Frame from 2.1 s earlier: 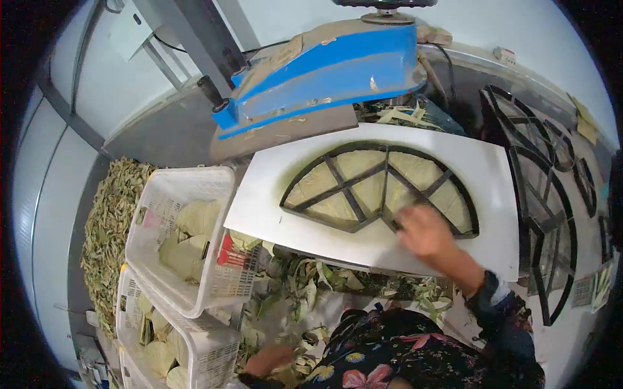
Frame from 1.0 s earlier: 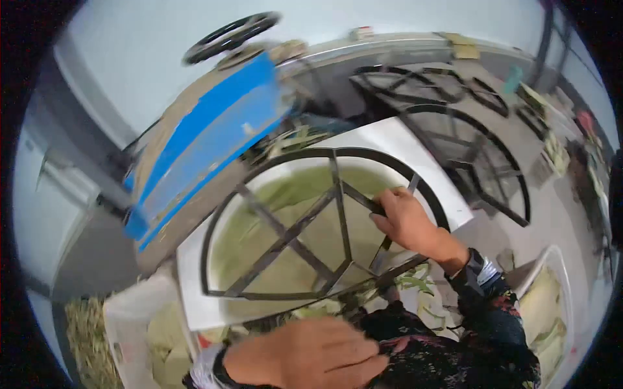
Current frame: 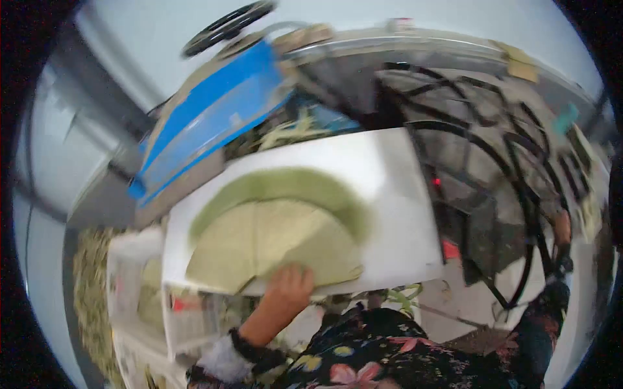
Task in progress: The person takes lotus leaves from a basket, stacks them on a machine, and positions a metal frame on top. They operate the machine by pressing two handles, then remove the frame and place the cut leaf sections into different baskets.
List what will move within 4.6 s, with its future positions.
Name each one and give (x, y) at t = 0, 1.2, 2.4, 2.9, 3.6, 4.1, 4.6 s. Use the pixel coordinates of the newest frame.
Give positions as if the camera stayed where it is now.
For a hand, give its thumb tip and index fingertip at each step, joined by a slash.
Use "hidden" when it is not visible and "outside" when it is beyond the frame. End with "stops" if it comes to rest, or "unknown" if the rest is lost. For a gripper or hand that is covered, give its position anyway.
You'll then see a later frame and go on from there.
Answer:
large fan-shaped metal cutting frame: (511, 214) hidden hidden hidden (512, 191) stops
stack of cut lotus leaf wedges: (273, 245) (230, 246) (165, 373) (146, 374) hidden hidden hidden
left hand: (301, 287)/(304, 273) (215, 302)/(227, 293) outside (153, 386)/(153, 384) (139, 360)/(133, 354) outside/(333, 381) (363, 387)/(372, 378)
right hand: (560, 215)/(562, 212) (226, 216)/(230, 201) (175, 358)/(171, 352) (189, 371)/(192, 366) (249, 382)/(254, 374) outside outside

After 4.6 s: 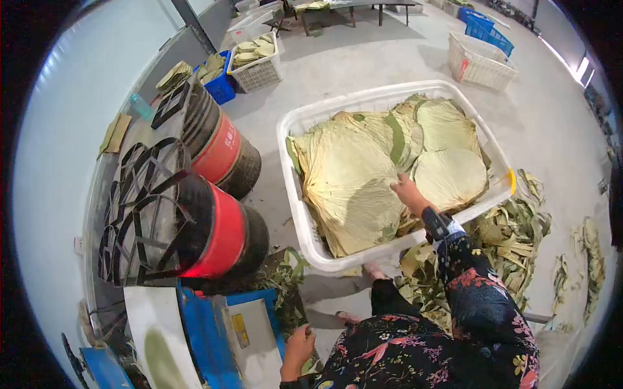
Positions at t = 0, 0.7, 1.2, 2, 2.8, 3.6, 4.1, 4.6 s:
stack of folded lotus leaves: (349, 185) (344, 170) (304, 131) (128, 296) outside outside outside outside
left hand: (314, 336)/(307, 325) (335, 292)/(326, 286) (221, 249)/(242, 232) (195, 366)/(175, 360) outside outside outside outside
right hand: (390, 185)/(398, 175) (373, 186)/(374, 177) (362, 168)/(346, 157) (268, 349)/(235, 325) (189, 381)/(183, 381) (144, 360)/(144, 351) (122, 360)/(118, 344) (138, 352)/(135, 350)

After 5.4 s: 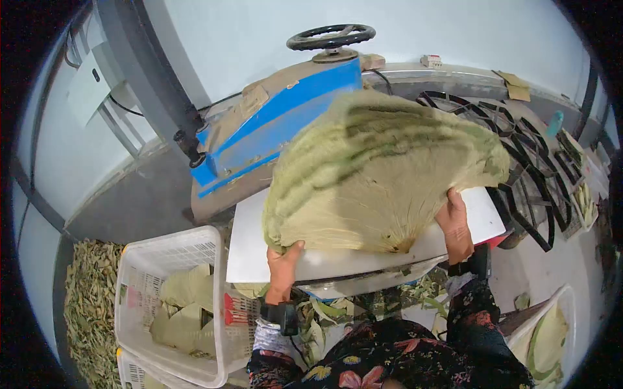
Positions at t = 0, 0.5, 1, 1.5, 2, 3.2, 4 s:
smaller fan-shaped metal cutting frame: (458, 107) (458, 107) (458, 107) (458, 107) (458, 107) (461, 109) (435, 114)
stack of folded lotus leaves: (380, 175) (385, 181) (371, 213) (361, 204) (364, 201) (377, 201) (363, 197)
left hand: (301, 244)/(292, 229) (303, 241)/(295, 227) (292, 231)/(290, 224) (387, 256)/(383, 231) (386, 256)/(380, 239) (379, 261)/(370, 245) (385, 254)/(378, 236)
right hand: (451, 189)/(440, 178) (456, 193)/(444, 182) (434, 210)/(435, 196) (427, 207)/(436, 193) (407, 221)/(403, 199) (467, 119)/(472, 116) (474, 126)/(468, 113)

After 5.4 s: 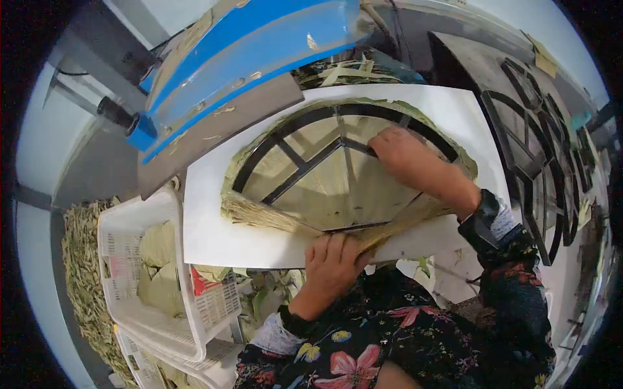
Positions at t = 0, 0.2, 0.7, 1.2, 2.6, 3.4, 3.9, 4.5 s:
stack of folded lotus leaves: (346, 180) (350, 175) (460, 174) (460, 174) (460, 174) (460, 174) (460, 174) (352, 177)
blue press swing arm with handles: (248, 58) (248, 58) (248, 58) (251, 52) (343, 104) (350, 108) (273, 101) (231, 57)
left hand: (364, 254)/(353, 243) (366, 250)/(354, 241) (156, 143)/(128, 134) (118, 101)/(116, 108) (123, 198)/(144, 166) (156, 209)/(168, 183) (91, 195)/(86, 177) (354, 261)/(362, 221)
right hand: (386, 158)/(376, 147) (386, 162)/(379, 150) (348, 275)/(337, 243) (356, 253)/(344, 238) (502, 192)/(478, 221) (481, 196)/(463, 218) (389, 216)/(419, 148) (440, 140)/(460, 140)

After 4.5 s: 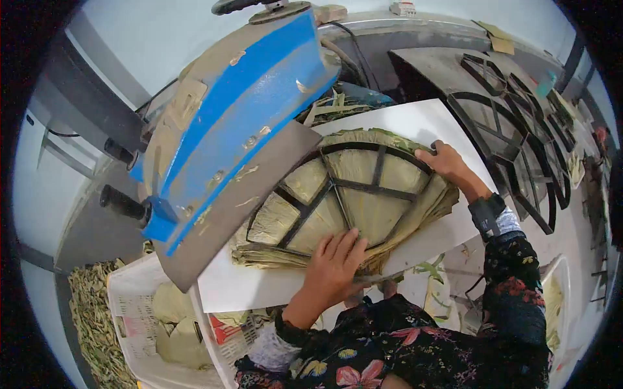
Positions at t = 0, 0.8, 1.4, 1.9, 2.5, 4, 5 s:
smaller fan-shaped metal cutting frame: (338, 199) (338, 199) (338, 199) (337, 202) (348, 218) (426, 62) (439, 71)
stack of folded lotus leaves: (346, 206) (322, 223) (322, 223) (322, 223) (345, 236) (349, 212) (342, 224)
bunch of lotus leaf trimmings: hidden (415, 170) (235, 337) hidden hidden hidden hidden
thin wedge-shaped leaf section: hidden hidden hidden hidden hidden (427, 114) (420, 129)
left hand: (363, 280)/(362, 242) (337, 293)/(331, 228) (259, 388)/(251, 377) (332, 322)/(341, 317) (321, 235)/(332, 209) (420, 173)/(410, 145) (446, 213)/(444, 190)
right hand: (417, 153)/(436, 147) (371, 64)/(371, 55) (369, 194)/(366, 176) (351, 197)/(347, 179) (359, 212)/(359, 198) (454, 68)/(454, 65) (419, 119)/(412, 103)

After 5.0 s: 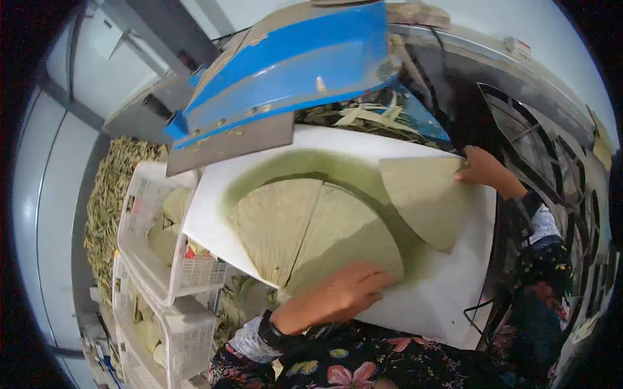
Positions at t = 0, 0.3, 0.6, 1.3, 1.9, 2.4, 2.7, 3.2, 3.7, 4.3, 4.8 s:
stack of folded lotus leaves: (311, 233) (311, 233) (311, 233) (311, 233) (314, 230) (324, 224) (322, 227) (297, 227) (312, 221) (199, 277) (152, 295)
thin wedge-shaped leaf section: (428, 196) (419, 201) (392, 211) (212, 288) (259, 300) hidden hidden hidden hidden hidden hidden
left hand: (377, 299)/(392, 278) (321, 306)/(327, 291) (276, 315)/(282, 308) (253, 308)/(257, 302) (298, 310)/(292, 294) (296, 293)/(300, 288) (295, 295)/(300, 283) (255, 278)/(249, 259) (228, 290)/(235, 275) (163, 338)/(158, 328) (148, 348)/(142, 345)
right hand: (457, 180)/(465, 157) (457, 180)/(470, 164) (460, 185)/(467, 169) (289, 292)/(298, 271) (310, 309)/(308, 304) (379, 238)/(396, 223) (362, 259)/(371, 237) (287, 231)/(292, 216) (270, 193)/(285, 176) (187, 299)/(191, 275) (143, 329)/(149, 325)

